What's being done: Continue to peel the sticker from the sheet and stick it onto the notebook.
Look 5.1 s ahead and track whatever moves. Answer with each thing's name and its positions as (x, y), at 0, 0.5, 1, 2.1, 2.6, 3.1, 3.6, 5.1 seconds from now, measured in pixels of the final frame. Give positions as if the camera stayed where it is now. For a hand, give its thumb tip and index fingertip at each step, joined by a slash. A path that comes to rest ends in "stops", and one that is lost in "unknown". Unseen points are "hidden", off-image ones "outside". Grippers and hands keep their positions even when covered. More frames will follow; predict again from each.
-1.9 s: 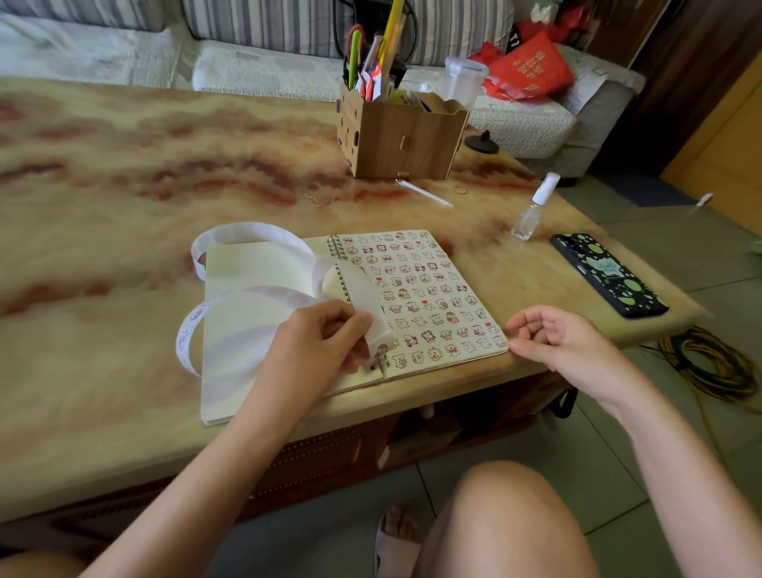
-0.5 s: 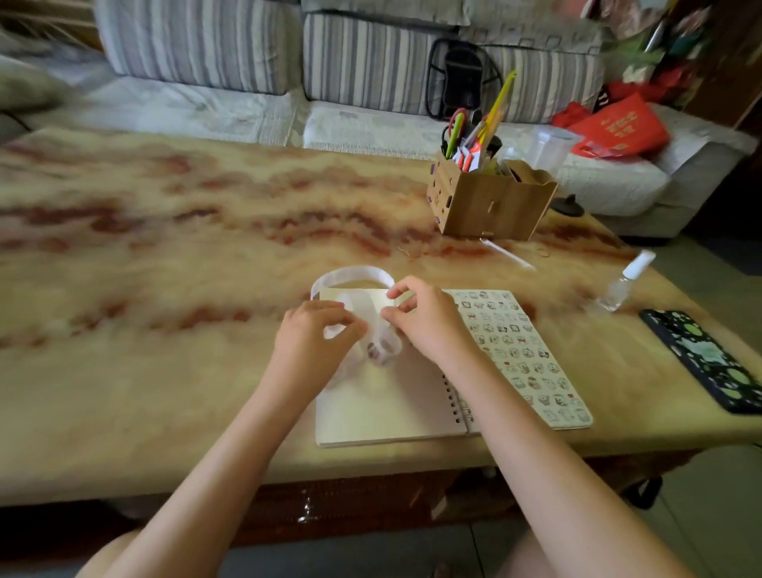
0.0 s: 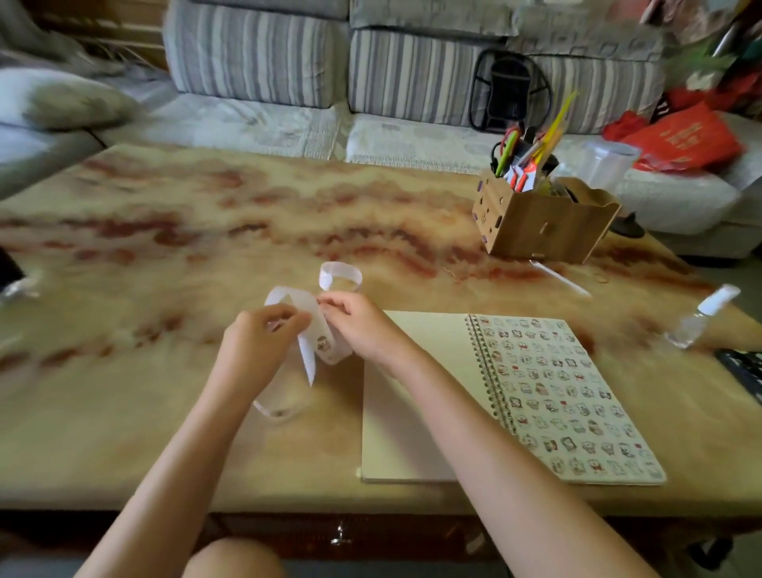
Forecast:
long white sticker backing strip: (312, 324) (304, 288) (325, 279) (325, 281) stops
small cartoon sticker: hidden hidden hidden (355, 298) (356, 301) (357, 300) (356, 304) (372, 313)
small cartoon sticker: hidden hidden hidden (360, 316) (360, 319) (363, 317) (363, 319) (347, 326)
left hand: (308, 315)/(312, 319) (301, 262)/(304, 272) (349, 272)/(349, 291) (344, 281)/(358, 295) (348, 283)/(358, 299) (348, 281)/(358, 301) (348, 286)/(357, 308) (326, 291)/(336, 305)
right hand: (321, 301)/(308, 302) (328, 285)/(321, 285) (339, 294)/(361, 270) (359, 290)/(359, 286) (361, 296)/(361, 294) (362, 295)/(362, 294) (363, 294)/(360, 294) (373, 310)/(375, 314)

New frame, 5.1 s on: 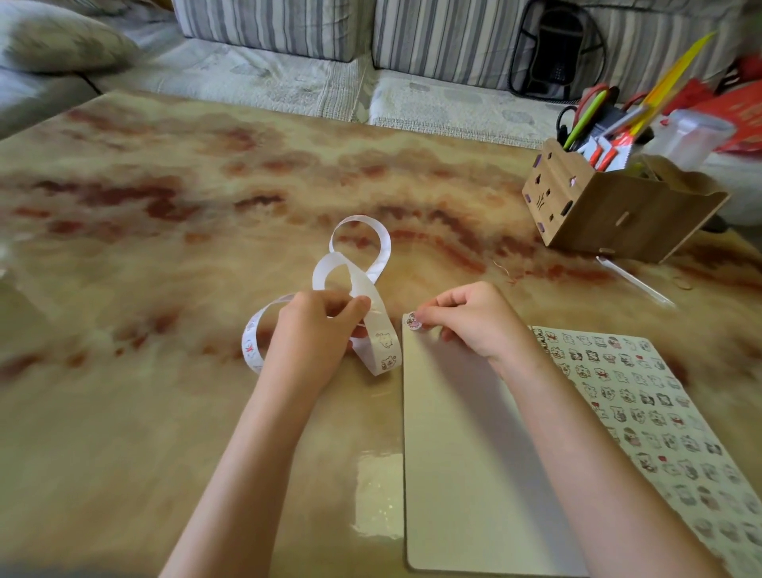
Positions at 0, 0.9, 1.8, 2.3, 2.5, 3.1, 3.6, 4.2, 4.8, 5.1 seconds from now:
long white sticker backing strip: (356, 286) (358, 285) (357, 274) (359, 267) (359, 275) (360, 278) stops
small cartoon sticker: (385, 341) (387, 341) (390, 331) (396, 316) (398, 314) (401, 314) (403, 314) (409, 306) (431, 324) (433, 324)
small cartoon sticker: (388, 362) (391, 362) (391, 352) (399, 338) (402, 337) (406, 337) (406, 339) (394, 341) (388, 341) (387, 341)
left hand: (360, 294)/(371, 312) (364, 295)/(375, 315) (367, 284)/(377, 304) (372, 270)/(394, 305) (388, 293)/(396, 308) (392, 296)/(400, 310) (395, 298)/(401, 314) (370, 294)/(381, 314) (364, 292)/(376, 309) (365, 293)/(374, 312)
right hand: (415, 318)/(417, 322) (409, 320)/(420, 311) (421, 282)/(411, 296) (400, 314)/(400, 306) (406, 312)/(403, 308) (406, 310)/(403, 308) (405, 312)/(405, 310) (413, 302)/(416, 306) (434, 318)/(438, 321) (434, 319)/(435, 321)

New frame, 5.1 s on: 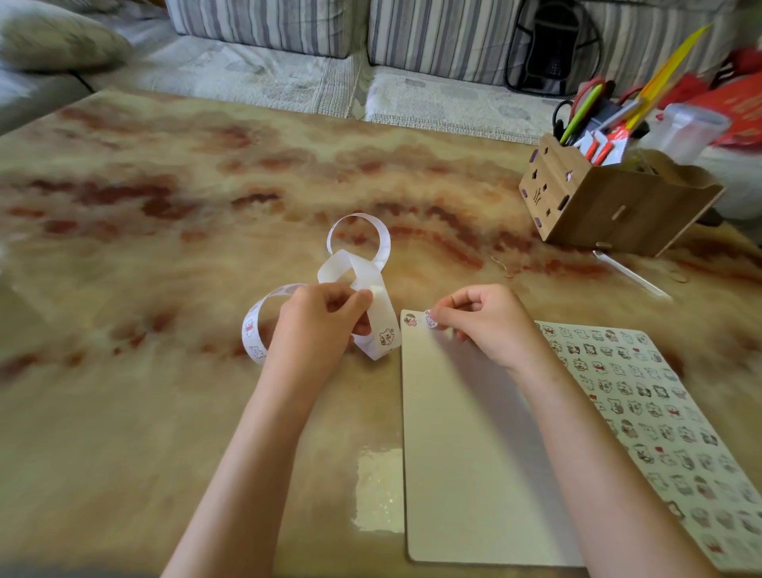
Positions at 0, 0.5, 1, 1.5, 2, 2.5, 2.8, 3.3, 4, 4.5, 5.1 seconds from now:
small cartoon sticker: (386, 337) (387, 338) (386, 339) (386, 339) (392, 338) (394, 338) (396, 338) (390, 323) (395, 306) (395, 307) (401, 304)
left hand: (363, 289)/(372, 308) (362, 289)/(374, 307) (362, 289)/(374, 307) (365, 291)/(375, 309) (370, 289)/(382, 308) (375, 290)/(388, 309) (377, 288)/(389, 309) (367, 277)/(376, 297) (382, 275)/(394, 299) (384, 281)/(391, 299) (387, 280)/(401, 301)
right hand: (432, 315)/(433, 316) (428, 316)/(429, 317) (428, 315)/(430, 317) (438, 313)/(432, 308) (435, 308)/(431, 313) (440, 306)/(433, 312) (430, 314)/(431, 312) (394, 292)/(396, 296) (399, 297)/(401, 292) (400, 301)/(399, 299) (402, 300)/(405, 293)

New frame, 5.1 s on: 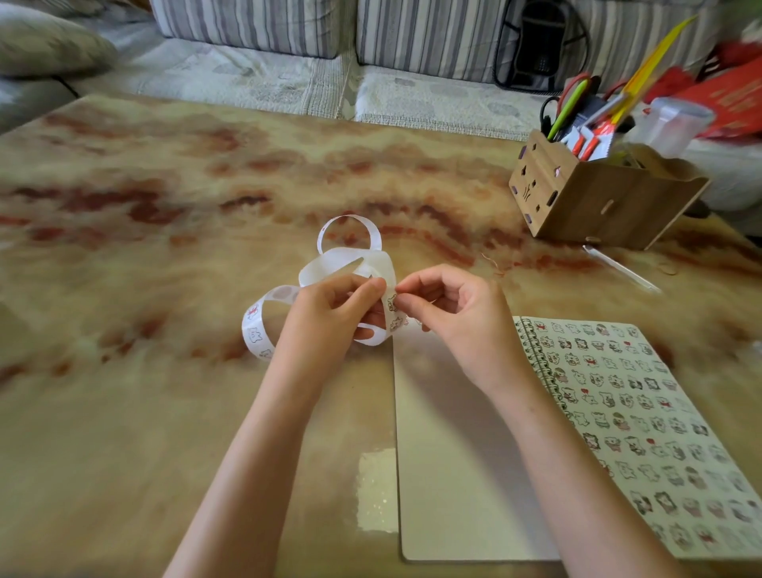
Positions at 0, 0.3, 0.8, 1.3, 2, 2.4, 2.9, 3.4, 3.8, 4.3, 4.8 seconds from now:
small cartoon sticker: (392, 304) (390, 306) (403, 294) (438, 316) stops
left hand: (377, 280)/(392, 301) (375, 284)/(388, 304) (366, 288)/(378, 309) (369, 295)/(382, 314) (368, 295)/(378, 316) (367, 294)/(380, 314) (368, 294)/(381, 314) (369, 294)/(378, 315) (371, 295)/(381, 316) (371, 294)/(381, 315) (374, 285)/(387, 301)
right hand: (393, 300)/(395, 292) (390, 303)/(393, 301) (406, 290)/(410, 289) (441, 312)/(442, 313) (440, 313)/(439, 314) (440, 314)/(438, 314) (437, 316)/(439, 314) (446, 306)/(441, 305) (449, 304)/(443, 300) (431, 305)/(437, 305) (446, 284)/(440, 290)

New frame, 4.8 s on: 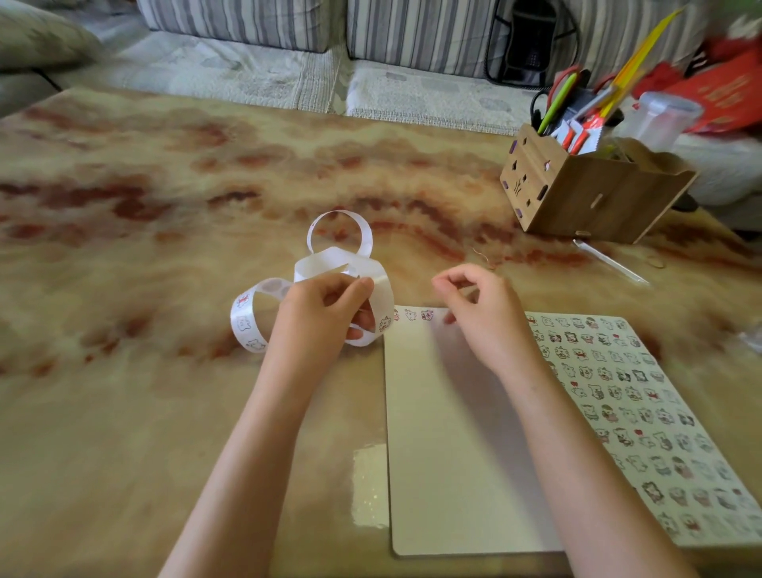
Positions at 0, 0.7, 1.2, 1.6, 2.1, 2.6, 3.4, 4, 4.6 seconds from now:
small cartoon sticker: (385, 323) (392, 293) (395, 296) (393, 305) (440, 293) (447, 314) stops
small cartoon sticker: hidden (394, 314) (398, 317) (395, 327) stops
left hand: (364, 280)/(377, 296) (375, 268)/(387, 287) (383, 284)/(394, 295) (379, 286)/(388, 303) (369, 285)/(380, 300) (370, 288)/(379, 306) stops
right hand: (436, 279)/(431, 285) (394, 291)/(399, 282) (396, 293)/(397, 287) (393, 298)/(397, 299) (444, 289)/(444, 289) (449, 307)/(450, 308) (446, 312)/(446, 311) (456, 306)/(447, 308) (452, 308)/(447, 308)

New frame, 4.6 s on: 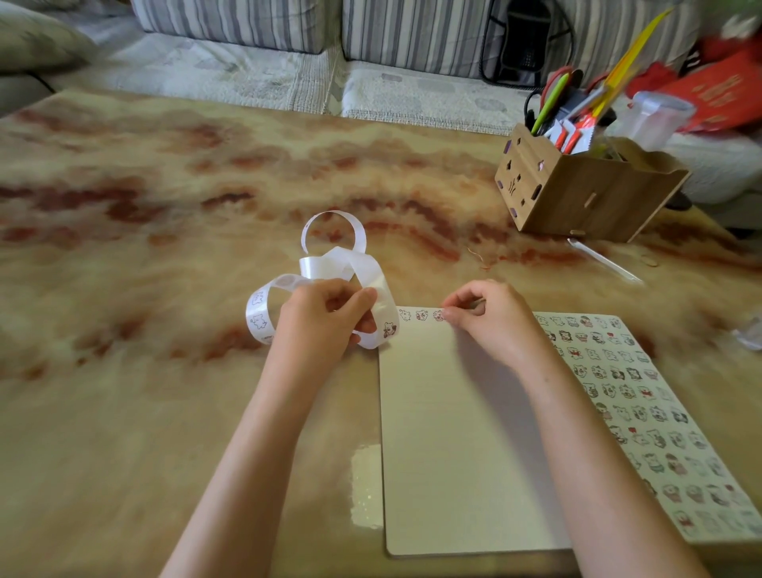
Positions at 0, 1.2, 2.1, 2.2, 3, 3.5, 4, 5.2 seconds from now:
small cartoon sticker: (389, 330) (393, 295) (394, 301) (394, 300) (427, 282) (460, 313) stops
left hand: (369, 286)/(377, 305) (375, 278)/(386, 295) (377, 284)/(390, 303) (376, 284)/(389, 305) (367, 285)/(380, 304) (373, 297)/(383, 317) (378, 305)/(389, 324) (382, 311)/(395, 330)
right hand: (446, 308)/(442, 307) (396, 293)/(395, 287) (396, 297)/(397, 292) (396, 298)/(397, 293) (426, 278)/(433, 277) (457, 305)/(458, 308) (456, 306)/(458, 310) (452, 310)/(460, 302)

